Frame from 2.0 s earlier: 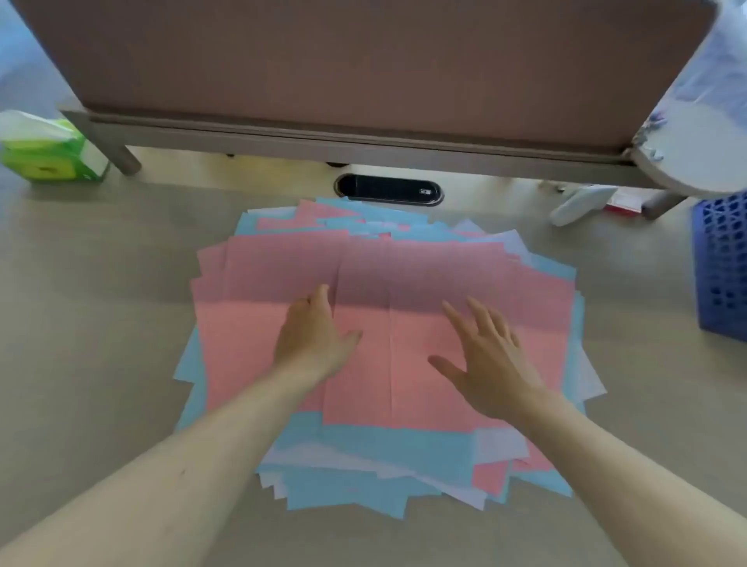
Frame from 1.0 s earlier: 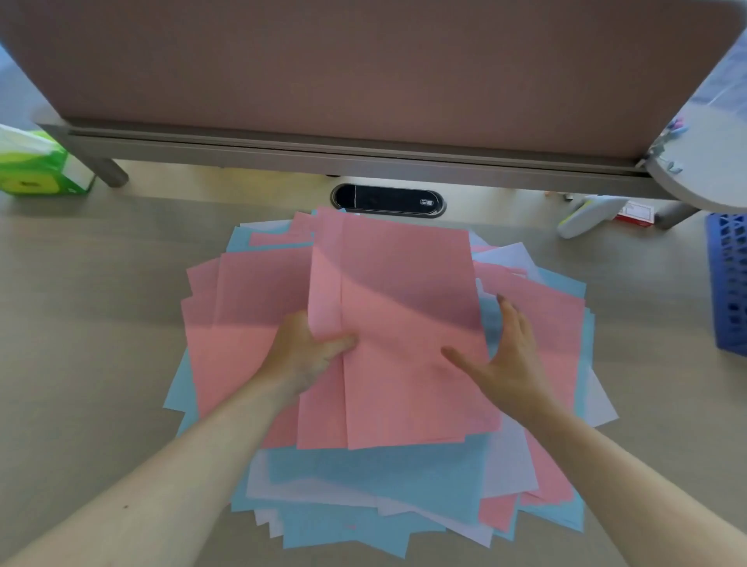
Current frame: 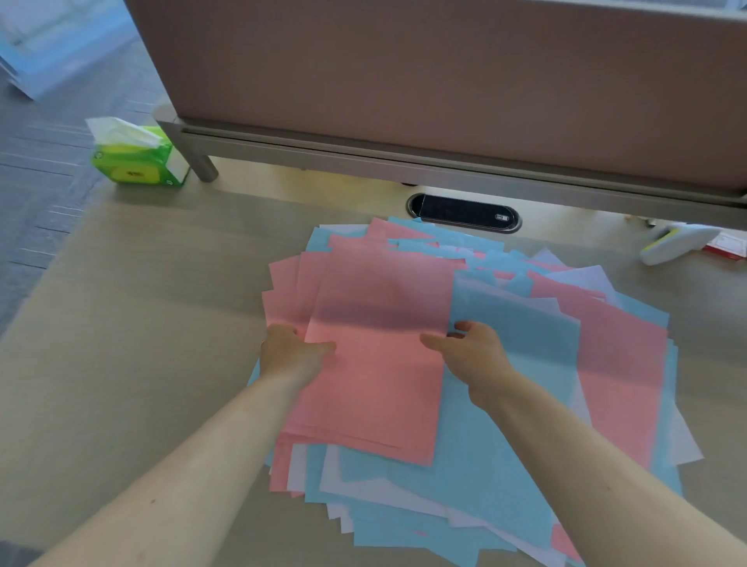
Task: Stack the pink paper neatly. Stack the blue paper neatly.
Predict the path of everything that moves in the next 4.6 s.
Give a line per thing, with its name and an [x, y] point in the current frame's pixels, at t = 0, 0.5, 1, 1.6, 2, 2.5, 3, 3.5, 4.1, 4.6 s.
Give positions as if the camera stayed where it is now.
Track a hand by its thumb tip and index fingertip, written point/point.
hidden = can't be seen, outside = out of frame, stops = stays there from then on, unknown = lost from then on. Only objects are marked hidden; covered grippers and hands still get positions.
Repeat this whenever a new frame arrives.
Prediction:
pink paper sheets: [376, 351] [357, 354] [386, 291] [407, 284] [388, 256] [256, 240] [137, 280] stops
blue paper sheets: [496, 427] [496, 427] [496, 427] [496, 427] [496, 427] [496, 427] [496, 427] [496, 427] [438, 387] [447, 392]
left hand: [334, 345]/[301, 339] [326, 352]/[309, 345] [317, 300]/[330, 277] [344, 286]/[330, 261] [316, 279]/[308, 264] [184, 263]/[185, 259] [85, 271]/[82, 271] [115, 274]/[93, 256] [363, 351]/[329, 333] [375, 353]/[360, 338]
right hand: [419, 337]/[450, 326] [389, 342]/[416, 328] [415, 304]/[452, 290] [448, 306]/[456, 287] [434, 293]/[438, 273] [303, 263]/[306, 249] [187, 281]/[191, 280] [199, 268]/[217, 269] [488, 380]/[518, 360] [451, 410]/[499, 352]

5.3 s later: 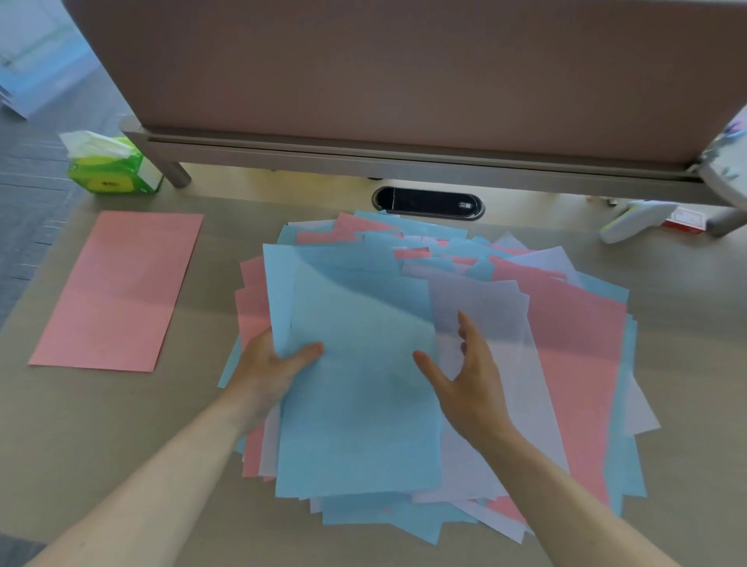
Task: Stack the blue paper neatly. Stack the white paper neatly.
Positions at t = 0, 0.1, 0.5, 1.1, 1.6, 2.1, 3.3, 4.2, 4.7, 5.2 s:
blue paper sheets: [356, 374] [360, 360] [384, 362] [389, 240] [395, 272] [212, 339] [114, 416] [85, 431] stops
white paper sheets: [496, 374] [496, 374] [496, 374] [496, 374] [496, 374] [496, 374] [496, 374] [496, 374] [456, 408] [512, 416]
left hand: [321, 349]/[318, 330] [328, 339]/[330, 320] [342, 336]/[341, 322] [321, 259]/[324, 244] [322, 297]/[317, 273] [128, 391]/[133, 379] outside/[2, 495] [223, 371]/[222, 366] [404, 372]/[378, 361] [426, 375]/[399, 370]
right hand: [419, 355]/[463, 314] [419, 338]/[462, 306] [427, 339]/[438, 324] [450, 258]/[453, 247] [435, 312]/[431, 292] [249, 330]/[250, 329] [100, 366]/[101, 359] [322, 349]/[334, 322] [440, 412]/[469, 364] [511, 380]/[566, 364]

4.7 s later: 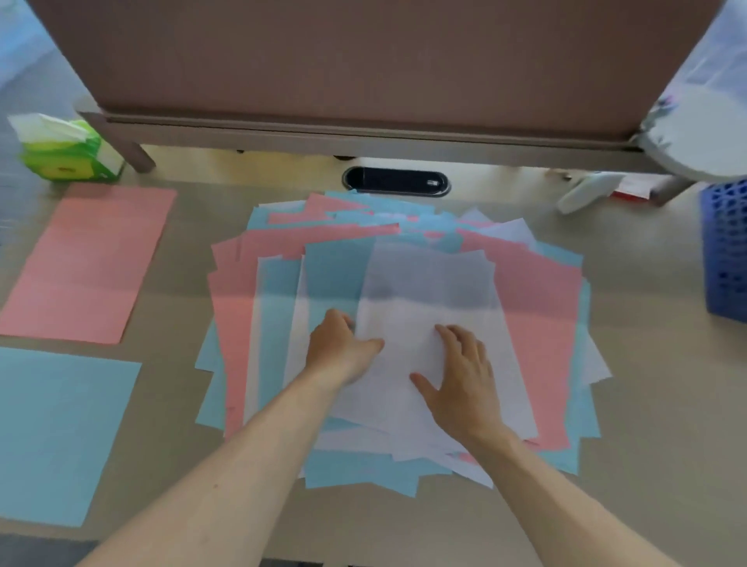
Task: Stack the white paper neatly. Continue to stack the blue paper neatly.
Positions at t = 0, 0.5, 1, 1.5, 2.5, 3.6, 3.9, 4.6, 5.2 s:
white paper sheets: [420, 345] [459, 357] [452, 351] [540, 339] [741, 431] [693, 405] stops
blue paper sheet: [336, 292] [336, 292] [336, 292] [336, 292] [336, 292] [383, 340] [384, 342] [108, 388] [77, 415]
left hand: [380, 340]/[354, 332] [400, 342]/[374, 339] [391, 332]/[392, 340] [457, 322]/[459, 321] [654, 411]/[652, 419] [352, 353]/[317, 345] [331, 342]/[328, 356] outside outside
right hand: [415, 376]/[440, 330] [480, 342]/[529, 325] [483, 337]/[513, 320] [580, 331]/[575, 334] [720, 428]/[743, 405] [413, 363]/[458, 332] [422, 347]/[437, 341] [113, 349]/[114, 356] [62, 360]/[60, 356]

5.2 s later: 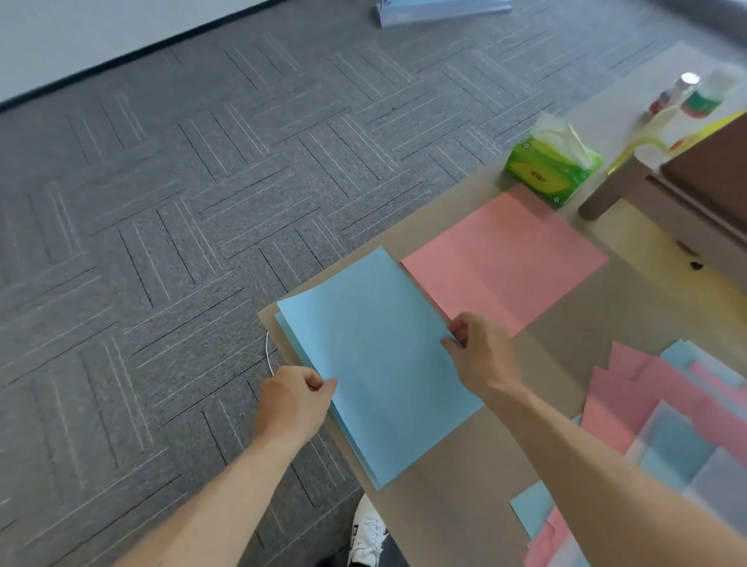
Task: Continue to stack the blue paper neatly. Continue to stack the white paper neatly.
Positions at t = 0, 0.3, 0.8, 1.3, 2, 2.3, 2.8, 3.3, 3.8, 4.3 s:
white paper sheets: [724, 491] [724, 491] [724, 491] outside outside outside outside outside outside outside
left hand: [330, 378]/[318, 410] [327, 380]/[312, 397] [652, 510]/[639, 488] outside outside outside outside outside outside outside
right hand: [448, 340]/[452, 338] [448, 344]/[455, 337] [708, 508]/[729, 490] outside outside outside outside outside outside outside

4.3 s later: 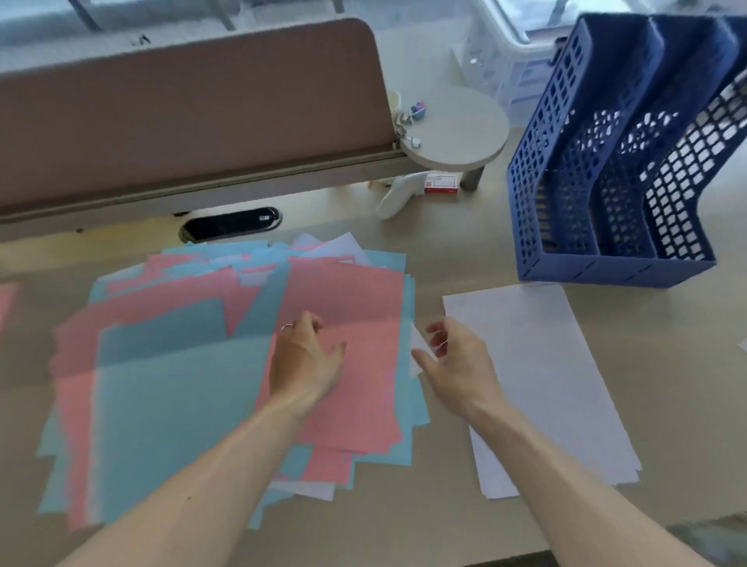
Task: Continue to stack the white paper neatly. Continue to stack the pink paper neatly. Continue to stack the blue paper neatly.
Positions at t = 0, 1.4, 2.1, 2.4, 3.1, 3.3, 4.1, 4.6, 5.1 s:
pink paper sheet: [338, 354] outside outside stops
blue paper sheets: [175, 392] [175, 392] [175, 392] [175, 392] [285, 376] [294, 375] [231, 402] [217, 411] [183, 328]
left hand: [342, 345]/[323, 334] outside outside outside [218, 369]/[200, 367] [229, 372]/[203, 387] [107, 460]/[102, 464] [96, 447]/[105, 441] [43, 418]/[38, 391]
right hand: [415, 349]/[428, 331] [0, 374]/outside outside outside [250, 405]/[280, 348] [250, 411]/[277, 349] [211, 385]/[260, 355] [199, 394]/[214, 384] [159, 362]/[146, 350]

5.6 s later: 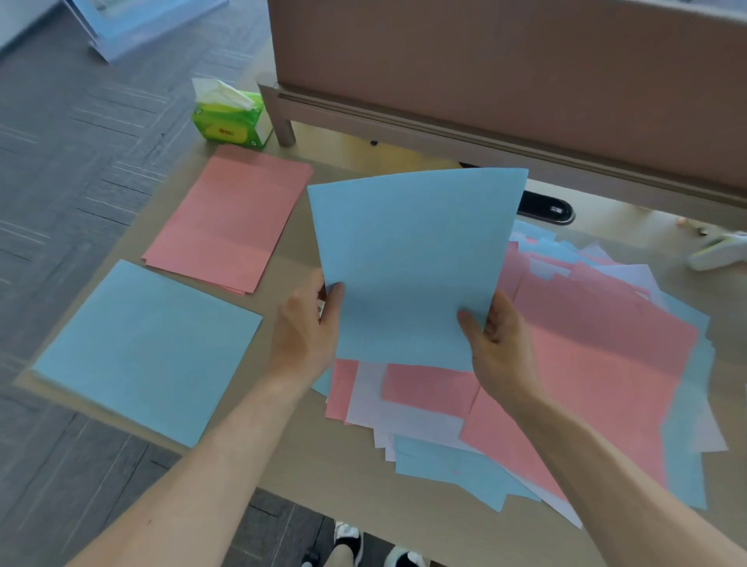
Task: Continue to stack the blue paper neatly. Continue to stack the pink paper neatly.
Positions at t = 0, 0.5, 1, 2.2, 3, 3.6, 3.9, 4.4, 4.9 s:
blue paper sheets: [411, 269] [221, 304] [196, 340] [162, 355] stops
pink paper sheets: [560, 362] [560, 362] [560, 362] [560, 362] [496, 356] [448, 328] [455, 329] [542, 369] [544, 363]
left hand: [337, 281]/[344, 291] [127, 346]/[141, 352] [85, 391]/[94, 409] [408, 326]/[393, 291] [557, 385]/[563, 394] [426, 332]/[417, 336] [450, 334]/[443, 331] [528, 364]/[522, 359] [496, 357]/[506, 357]
right hand: [465, 313]/[462, 293] [264, 278]/[263, 282] [181, 290]/[184, 290] [493, 333]/[510, 312] [556, 393]/[590, 361] [556, 355]/[588, 339] [535, 346]/[563, 340] [608, 387]/[607, 378] [623, 391]/[619, 389]

